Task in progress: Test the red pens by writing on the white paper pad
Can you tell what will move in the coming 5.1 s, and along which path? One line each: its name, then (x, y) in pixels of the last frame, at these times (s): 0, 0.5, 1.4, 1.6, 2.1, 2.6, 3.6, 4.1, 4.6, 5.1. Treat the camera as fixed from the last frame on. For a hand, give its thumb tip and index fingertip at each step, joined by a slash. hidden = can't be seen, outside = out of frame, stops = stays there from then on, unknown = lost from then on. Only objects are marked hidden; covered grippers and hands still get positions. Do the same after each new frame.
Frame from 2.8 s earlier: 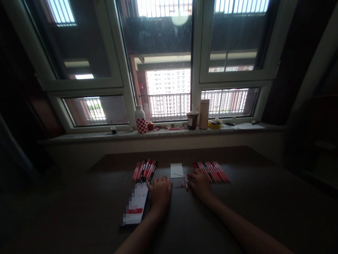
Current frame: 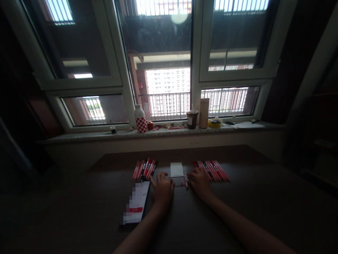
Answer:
left hand: (173, 182)/(173, 182) (172, 182)/(172, 181) (173, 182)/(174, 179) (173, 181)/(174, 181) (172, 180)/(173, 180) (172, 182)/(172, 181) (176, 185)/(176, 186) (175, 184)/(175, 185) (176, 184)/(176, 183) (178, 185)/(179, 182)
right hand: (189, 177)/(187, 176) (189, 177)/(186, 176) (187, 177)/(185, 176) (187, 177)/(184, 177) (190, 177)/(185, 171) (190, 177)/(186, 172) (189, 177)/(185, 173) (184, 185)/(181, 178) (184, 184)/(182, 180) (185, 180)/(183, 176)

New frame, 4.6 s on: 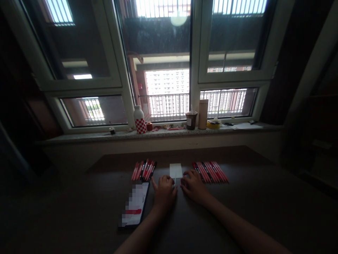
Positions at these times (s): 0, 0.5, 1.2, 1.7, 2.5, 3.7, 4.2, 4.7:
left hand: (175, 186)/(175, 184) (177, 187)/(178, 183) (180, 187)/(184, 187) (177, 184)/(181, 186) (172, 182)/(176, 182) (173, 182)/(177, 183) (175, 182)/(176, 182) (177, 184)/(178, 185)
right hand: (183, 185)/(181, 182) (184, 181)/(182, 177) (188, 178)/(184, 174) (189, 179)/(186, 175) (187, 176)/(187, 177) (182, 182)/(180, 181) (181, 183)/(180, 183) (180, 183)/(179, 184)

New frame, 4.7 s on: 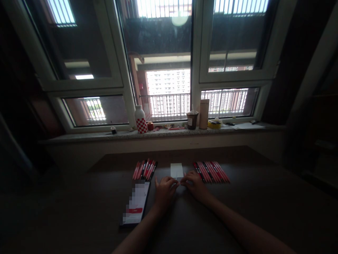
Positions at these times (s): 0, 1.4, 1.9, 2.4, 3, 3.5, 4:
right hand: (181, 183)/(180, 183) (189, 183)/(183, 184) (188, 179)/(182, 179) (189, 180)/(183, 178) (184, 181)/(180, 181) (182, 183)/(179, 182) (182, 183)/(178, 182)

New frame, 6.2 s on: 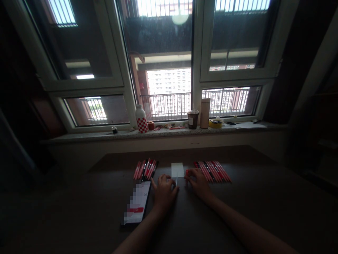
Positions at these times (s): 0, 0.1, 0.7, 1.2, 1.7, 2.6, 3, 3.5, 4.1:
red pen cap: (186, 177) (186, 177) (186, 177) (186, 176) (183, 184) stops
right hand: (186, 176)/(186, 173) (185, 177)/(185, 174) (185, 177)/(186, 174) (186, 175)/(186, 172) (183, 182)/(182, 181) (186, 178)/(182, 177) (184, 179)/(181, 179) (186, 178)/(184, 179) (188, 178)/(185, 179)

